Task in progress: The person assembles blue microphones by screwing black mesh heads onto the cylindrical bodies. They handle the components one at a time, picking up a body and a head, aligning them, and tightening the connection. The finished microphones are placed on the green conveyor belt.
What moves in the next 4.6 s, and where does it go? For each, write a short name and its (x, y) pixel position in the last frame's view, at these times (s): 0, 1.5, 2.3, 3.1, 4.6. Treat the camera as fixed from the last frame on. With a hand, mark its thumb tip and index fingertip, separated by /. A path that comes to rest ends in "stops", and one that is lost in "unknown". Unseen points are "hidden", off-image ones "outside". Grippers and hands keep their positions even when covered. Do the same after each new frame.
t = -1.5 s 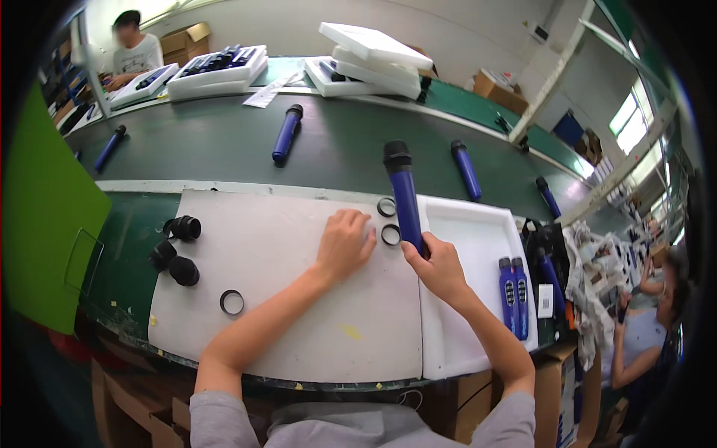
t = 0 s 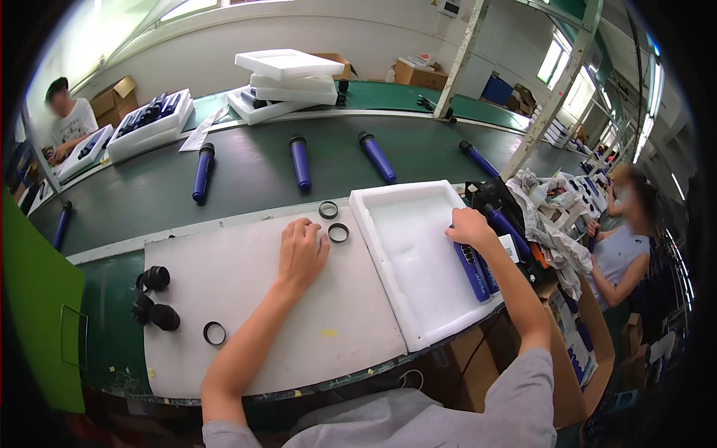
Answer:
blue microphone body: (470, 269) (291, 266) (295, 239) (339, 240) (341, 239)
black mesh microphone head: (165, 317) (165, 317) (260, 299) (394, 184) (356, 223)
left hand: (322, 238)/(318, 229) (345, 240)/(329, 222) (336, 240)/(317, 231) (360, 250)/(346, 226) (358, 250)/(342, 232)
right hand: (447, 234)/(457, 224) (212, 341)/(208, 313) (265, 316)/(259, 268) (392, 186)/(387, 173) (350, 225)/(351, 226)

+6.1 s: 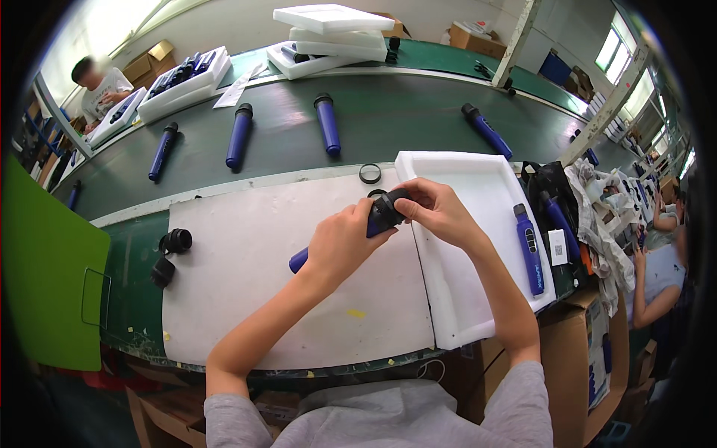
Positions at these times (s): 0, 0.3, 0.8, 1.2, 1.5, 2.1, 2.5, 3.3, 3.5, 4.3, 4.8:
blue microphone body: (336, 241) (333, 240) (366, 224) (360, 231) (368, 225) (343, 237) (343, 240) (368, 231) (353, 244) (374, 284) (400, 295)
black mesh microphone head: (390, 207) (390, 213) (396, 204) (392, 212) (396, 204) (391, 211) (398, 218) (398, 210) (395, 215) (408, 232) (440, 235)
left hand: (389, 232)/(367, 211) (385, 233)/(367, 209) (397, 235)/(377, 217) (391, 235)/(372, 212) (396, 235)/(378, 215) (388, 235)/(367, 209) (393, 239)/(376, 212) (396, 236)/(375, 215) (395, 239)/(375, 218) (424, 263)/(406, 266) (429, 296)/(418, 300)
right hand: (395, 203)/(395, 197) (392, 197)/(399, 207) (406, 208)/(400, 192) (396, 203)/(412, 213) (409, 205)/(406, 187) (394, 205)/(414, 209) (400, 197)/(426, 215) (404, 212)/(407, 203) (397, 213)/(408, 205) (402, 210)/(384, 186) (431, 208)/(399, 178)

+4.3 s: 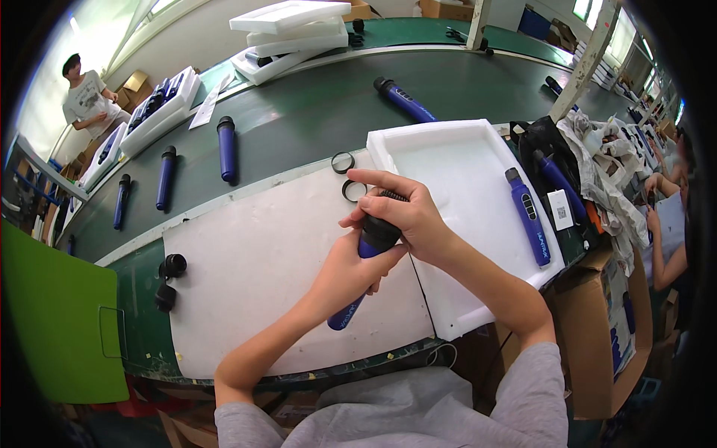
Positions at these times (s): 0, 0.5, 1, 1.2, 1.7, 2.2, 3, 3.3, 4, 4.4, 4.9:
blue microphone body: (356, 280) (382, 290) (371, 285) (376, 281) (368, 283) (375, 251) (375, 277) (373, 291) (367, 277) (370, 302) (372, 285)
black mesh microphone head: (382, 222) (411, 222) (407, 214) (408, 214) (405, 214) (400, 212) (400, 216) (396, 225) (395, 223) (391, 230) (395, 222)
left hand: (405, 251)/(389, 257) (411, 288)/(404, 292) (396, 281)/(392, 286) (407, 283)/(395, 283) (393, 259)/(402, 275) (405, 254)/(387, 247) (405, 266)/(397, 263) (407, 273)/(398, 275) (405, 267)/(394, 269) (400, 283)/(395, 284) (410, 270)/(400, 270)
right hand: (369, 200)/(351, 176) (393, 195)/(357, 167) (390, 186)/(361, 154) (386, 190)/(364, 157) (388, 189)/(364, 159) (381, 188)/(375, 163) (377, 191)/(371, 176) (374, 204)/(361, 185) (372, 202)/(365, 180) (368, 212)/(350, 187) (373, 197)/(365, 172)

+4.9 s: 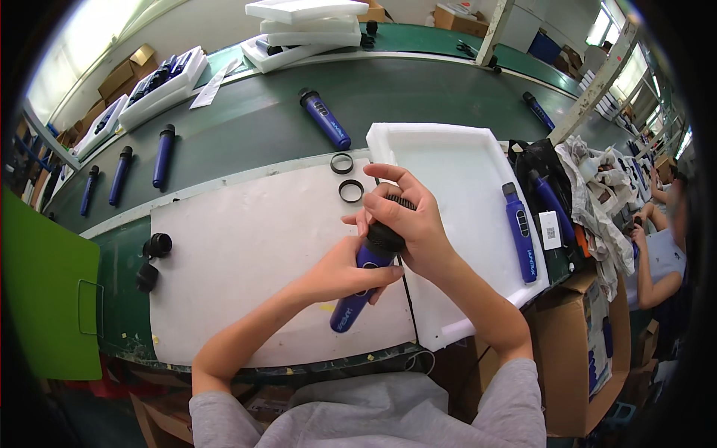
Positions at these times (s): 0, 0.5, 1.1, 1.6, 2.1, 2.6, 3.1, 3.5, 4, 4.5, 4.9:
blue microphone body: (360, 284) (357, 289) (363, 298) (358, 286) (366, 309) (361, 293) (356, 283) (346, 291) (353, 290) (349, 290) (340, 260)
black mesh microphone head: (389, 224) (385, 226) (380, 233) (381, 228) (376, 248) (378, 233) (376, 219) (373, 226) (374, 225) (377, 228) (335, 184)
left hand: (399, 273)/(388, 273) (397, 272)/(384, 279) (396, 274)/(389, 279) (398, 266)/(389, 271) (399, 289)/(392, 290) (399, 267)/(391, 273) (392, 237)/(386, 250) (396, 257)/(383, 259) (398, 254)/(388, 254) (397, 259)/(387, 258) (346, 192)/(361, 221)
right hand: (371, 197)/(364, 172) (372, 196)/(366, 183) (367, 208)/(351, 187) (363, 199)/(364, 190) (357, 234)/(341, 217) (360, 208)/(352, 190) (362, 199)/(353, 184) (363, 209)/(349, 194) (361, 205)/(350, 192) (367, 206)/(360, 191) (360, 200)/(355, 186)

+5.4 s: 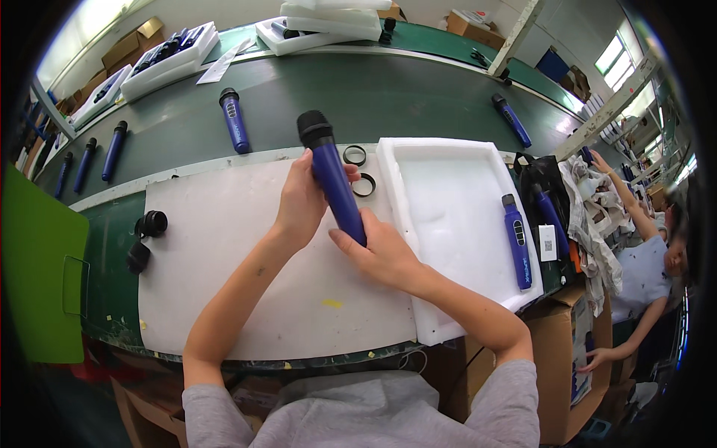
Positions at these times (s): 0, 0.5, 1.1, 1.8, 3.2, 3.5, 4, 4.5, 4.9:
blue microphone body: (339, 196) (268, 126) (332, 95) (247, 97) stops
blue microphone body: (518, 241) (518, 241) (518, 241) (506, 228) (295, 194) (265, 161) (184, 159) (148, 211) (200, 192)
black mesh microphone head: (315, 129) (235, 83) (323, 69) (248, 64) stops
black mesh microphone head: (154, 224) (154, 224) (154, 224) (154, 224) (154, 224) (154, 224) (154, 224) (168, 218) (225, 202)
black plastic ring: (355, 155) (355, 155) (355, 155) (355, 155) (303, 119) (278, 124) hidden hidden hidden
left hand: (305, 147)/(339, 156) (341, 196)/(339, 180) (338, 197)/(339, 180) (343, 193)/(338, 174) (304, 150)/(315, 158) (294, 137)/(279, 133) (190, 108)/(192, 130) (150, 166)/(154, 194) (216, 144)/(223, 168)
right hand: (336, 234)/(355, 229) (347, 138)/(368, 141) (350, 117)/(367, 112) (495, 199)/(511, 195) (306, 102)/(316, 106) (280, 125)/(292, 106) (304, 87)/(284, 112) (299, 103)/(291, 123) (275, 197)/(274, 159)

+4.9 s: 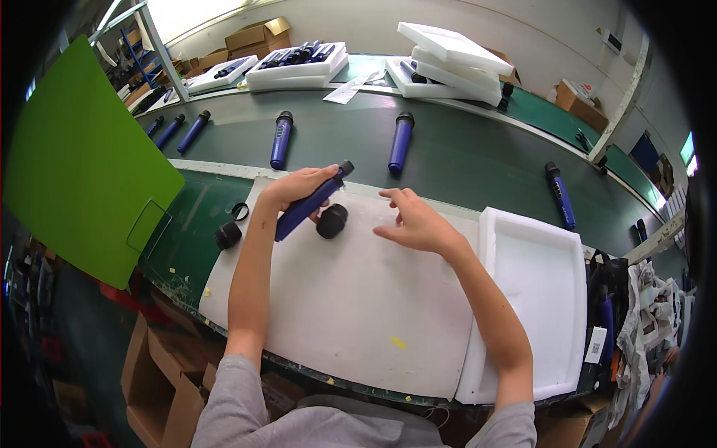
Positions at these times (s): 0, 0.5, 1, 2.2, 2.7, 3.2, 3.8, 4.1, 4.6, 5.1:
blue microphone body: (310, 203) (380, 234) (386, 243) (387, 248) (386, 248) stops
black mesh microphone head: (332, 221) (440, 206) (425, 197) (426, 202) stops
left hand: (335, 165)/(334, 188) (396, 191)/(413, 220) (406, 197)/(423, 228) (411, 201)/(423, 233) (411, 204)/(422, 237) (411, 204)/(419, 235) (409, 203)/(417, 236) (407, 203)/(417, 235) (408, 204)/(419, 237) (416, 220)/(419, 241)
right hand: (376, 232)/(384, 197) (426, 185)/(432, 196) (424, 176)/(419, 184) (433, 203)/(423, 187) (425, 200)/(430, 202) (430, 206)/(424, 197) (426, 198)/(423, 198) (428, 206)/(417, 191) (420, 200)/(425, 201) (424, 205)/(419, 196)

